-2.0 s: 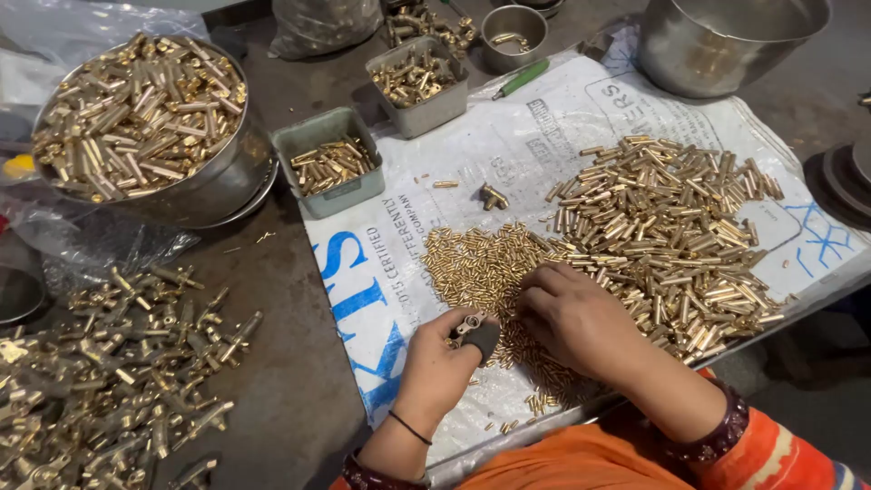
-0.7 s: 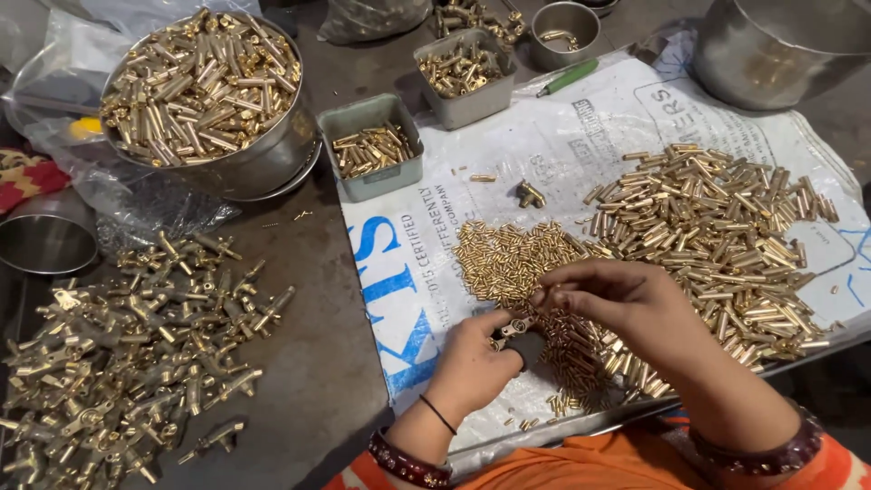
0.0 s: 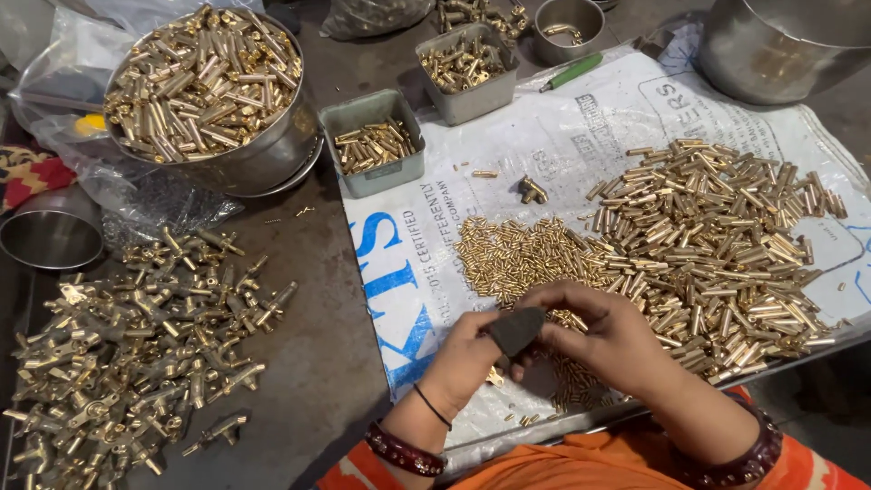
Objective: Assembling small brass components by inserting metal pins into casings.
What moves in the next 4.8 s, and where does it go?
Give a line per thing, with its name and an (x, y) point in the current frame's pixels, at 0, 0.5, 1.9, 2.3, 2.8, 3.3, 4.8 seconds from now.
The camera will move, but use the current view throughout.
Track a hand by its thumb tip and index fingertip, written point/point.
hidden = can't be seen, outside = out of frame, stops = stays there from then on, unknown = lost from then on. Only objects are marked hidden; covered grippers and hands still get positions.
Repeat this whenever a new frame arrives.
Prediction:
handful of brass valve bodies: (506, 351) (461, 326) (471, 326) (465, 323) (481, 340) (488, 344) (510, 336)
dark brass valve body: (532, 189) (532, 189) (532, 189) (532, 189) (532, 189) (532, 189) (517, 328)
left hand: (520, 328)/(536, 334) (458, 282)/(484, 288) (453, 271)/(485, 295) (444, 274)/(477, 291) (469, 289)/(491, 285) (474, 301)/(492, 299) (534, 339)/(533, 318)
right hand: (541, 332)/(528, 308) (502, 387)/(502, 373) (520, 365)/(505, 346) (517, 369)/(513, 356) (506, 324)/(504, 304) (509, 327)/(509, 308) (575, 333)/(577, 306)

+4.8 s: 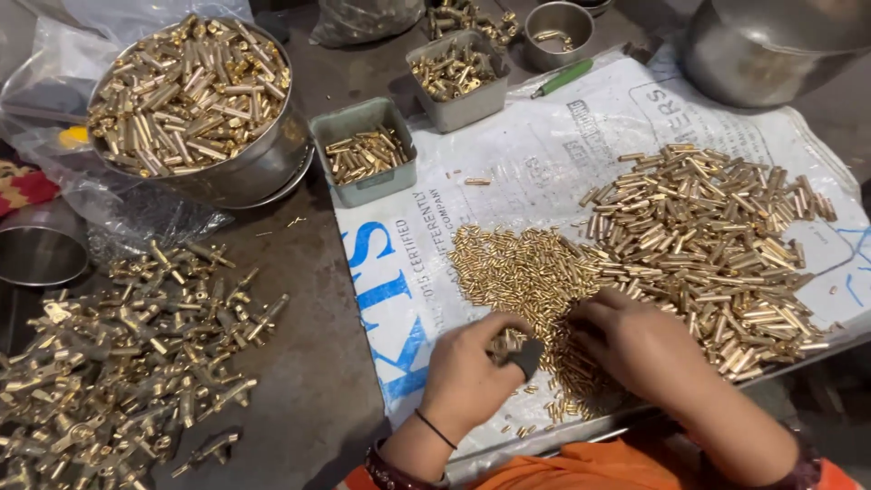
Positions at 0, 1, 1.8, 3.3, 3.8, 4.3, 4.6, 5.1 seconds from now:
handful of brass valve bodies: (505, 347) (514, 355) (499, 337) (477, 365) (480, 374) (458, 352) (175, 334) hidden
dark brass valve body: (512, 339) (523, 350) (508, 330) (483, 347) (488, 358) (468, 335) hidden hidden
left hand: (529, 351)/(527, 329) (524, 373)/(536, 346) (527, 345)/(528, 326) (470, 293)/(497, 325) (489, 305)/(509, 334) (459, 316)/(480, 318) (193, 328)/(179, 307) (536, 335)/(540, 307)
right hand: (569, 343)/(571, 315) (546, 347)/(541, 337) (545, 300)/(530, 281) (539, 344)/(531, 326) (520, 343)/(519, 326) (532, 364)/(531, 343) (567, 360)/(564, 344) (565, 363)/(564, 345)

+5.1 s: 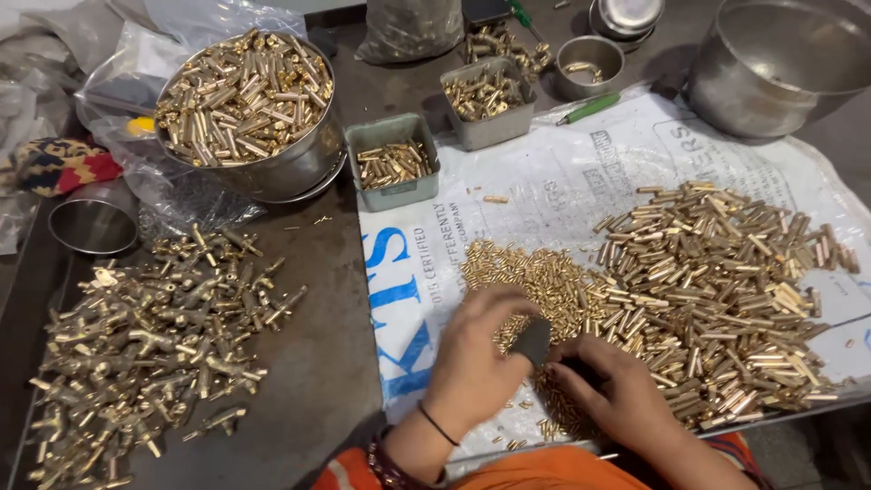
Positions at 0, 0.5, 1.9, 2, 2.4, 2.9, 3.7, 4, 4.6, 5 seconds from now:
large steel bowl: (781, 65) (781, 65) (769, 85) (753, 87) (733, 78) (789, 61) stops
small batch of dark brass fittings: hidden hidden (753, 130) (754, 125) (697, 151) (623, 185) stops
dark brass valve body: hidden hidden hidden hidden hidden hidden (689, 199) (537, 329) (501, 344) (520, 356)
left hand: (529, 339)/(536, 313) (473, 317)/(481, 302) (476, 322)/(491, 303) (475, 324)/(491, 302) (474, 323)/(490, 301) (477, 319)/(489, 301) (484, 319)/(488, 307) (514, 365)/(513, 286) (525, 356)/(528, 340) (530, 374)/(538, 359)
right hand: (560, 372)/(561, 356) (564, 371)/(562, 358) (755, 172)/(745, 174) (756, 171)/(749, 171) (786, 148)/(781, 142) (772, 147)/(741, 158) (692, 200)/(696, 188) (561, 328)/(552, 308) (592, 395)/(569, 373) (578, 337)/(566, 309)

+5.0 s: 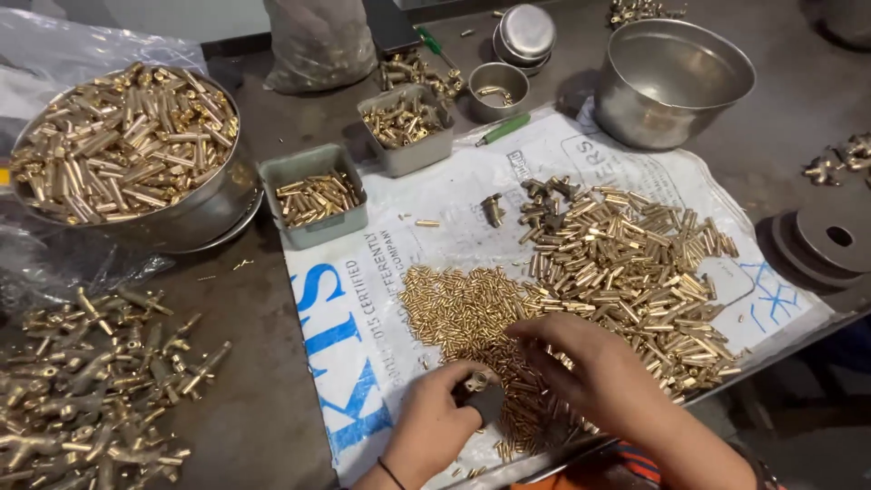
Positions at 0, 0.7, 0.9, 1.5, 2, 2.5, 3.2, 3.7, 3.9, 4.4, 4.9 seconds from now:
dark brass valve body: (475, 384) (479, 373) (476, 383) (477, 389) (431, 371) (435, 381) (437, 388) (446, 392) (447, 392) (441, 382) (433, 353)
dark brass valve body: (493, 208) (493, 208) (493, 208) (493, 208) (493, 208) (493, 208) (493, 208) (493, 208) (493, 208) (495, 205) (436, 331)
left hand: (488, 401)/(493, 384) (498, 392)/(497, 370) (494, 398)/(491, 372) (483, 415)/(493, 386) (427, 339)/(450, 362) (429, 338)/(456, 380) (427, 339)/(446, 367) (441, 355)/(459, 382) (440, 352)/(458, 376) (437, 346)/(448, 382) (451, 359)/(449, 328)
right hand: (531, 358)/(517, 332) (520, 315)/(523, 299) (533, 314)/(534, 297) (496, 368)/(493, 358) (507, 392)/(496, 376) (483, 401)/(490, 381) (462, 382)/(459, 365) (470, 386)/(469, 373) (463, 389)/(464, 373) (507, 217)/(516, 196) (465, 306)/(452, 292)

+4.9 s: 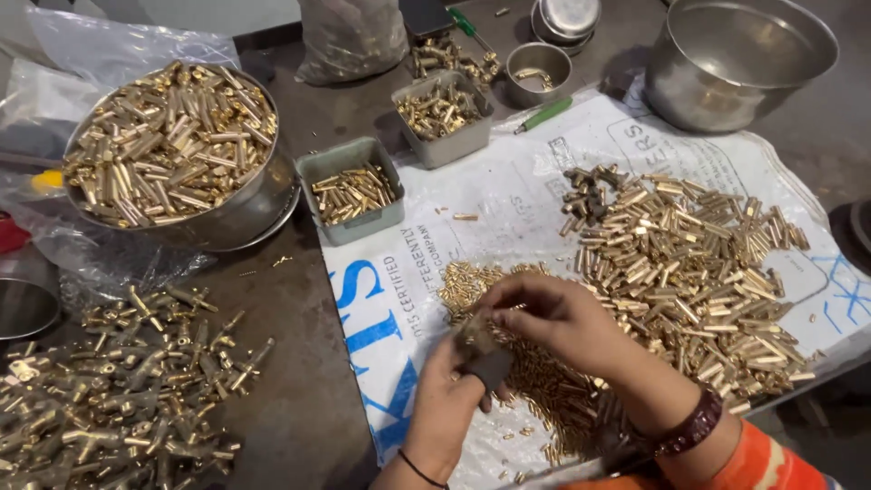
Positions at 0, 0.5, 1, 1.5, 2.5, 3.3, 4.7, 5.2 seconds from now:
dark brass valve body: (475, 357) (480, 372) (503, 391) (487, 371) (487, 370) (502, 386) (467, 411) (472, 405)
dark brass valve body: (478, 333) (491, 367) (512, 385) (496, 366) (496, 366) (510, 382) (472, 381) (480, 380)
left hand: (494, 363)/(492, 330) (492, 396)/(510, 355) (519, 410)/(530, 382) (502, 393)/(520, 360) (499, 393)/(513, 367) (522, 404)/(520, 376) (460, 331)/(494, 380) (473, 339)/(498, 372)
right hand: (509, 309)/(496, 294) (575, 422)/(566, 396) (547, 391)/(542, 378) (574, 252)/(598, 248) (542, 331)/(531, 317) (535, 363)/(517, 349) (516, 416)/(507, 391) (525, 364)/(525, 349)

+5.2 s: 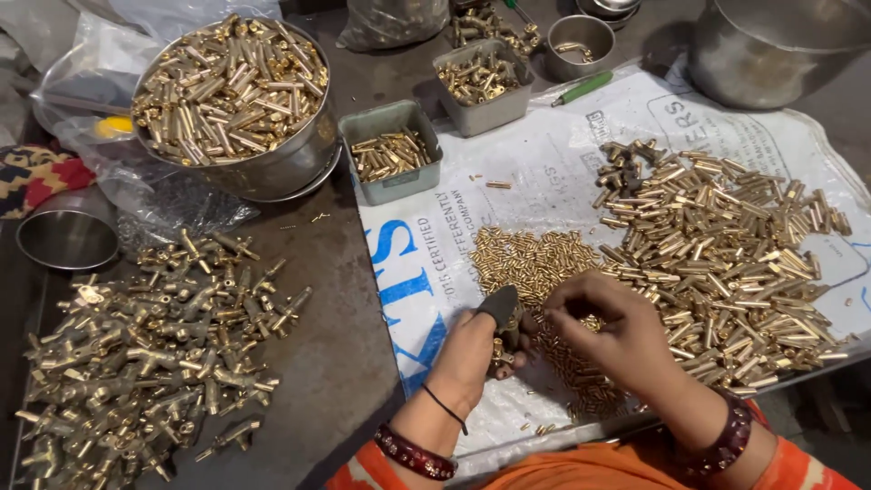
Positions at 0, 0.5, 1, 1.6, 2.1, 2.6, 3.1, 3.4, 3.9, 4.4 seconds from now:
small batch of dark brass fittings: (627, 166) (627, 166) (627, 166) (627, 166) (626, 168) (540, 213) stops
dark brass valve body: (501, 354) (501, 354) (501, 354) (496, 357) (514, 351) (500, 339) (502, 331) (504, 326) (515, 340) (483, 322)
dark brass valve body: (510, 331) (517, 334) (507, 338) (498, 336) (525, 338) (510, 324) (488, 314) (512, 314) (529, 327) (491, 310)
left hand: (505, 293)/(527, 326) (534, 343)/(534, 334) (508, 306)/(525, 332) (490, 293)/(510, 319) (519, 315)/(532, 345) (494, 312)/(516, 316) (508, 318)/(516, 304) (525, 334)/(535, 322) (548, 342)/(546, 320) (518, 320)/(520, 299)
right hand: (555, 318)/(556, 304) (585, 282)/(586, 267) (524, 312)/(529, 291) (522, 339)/(515, 314) (614, 164)/(627, 144) (614, 168)/(603, 156) (599, 236)/(591, 220) (622, 349)/(608, 326) (616, 337)/(623, 315) (609, 333)/(594, 302)

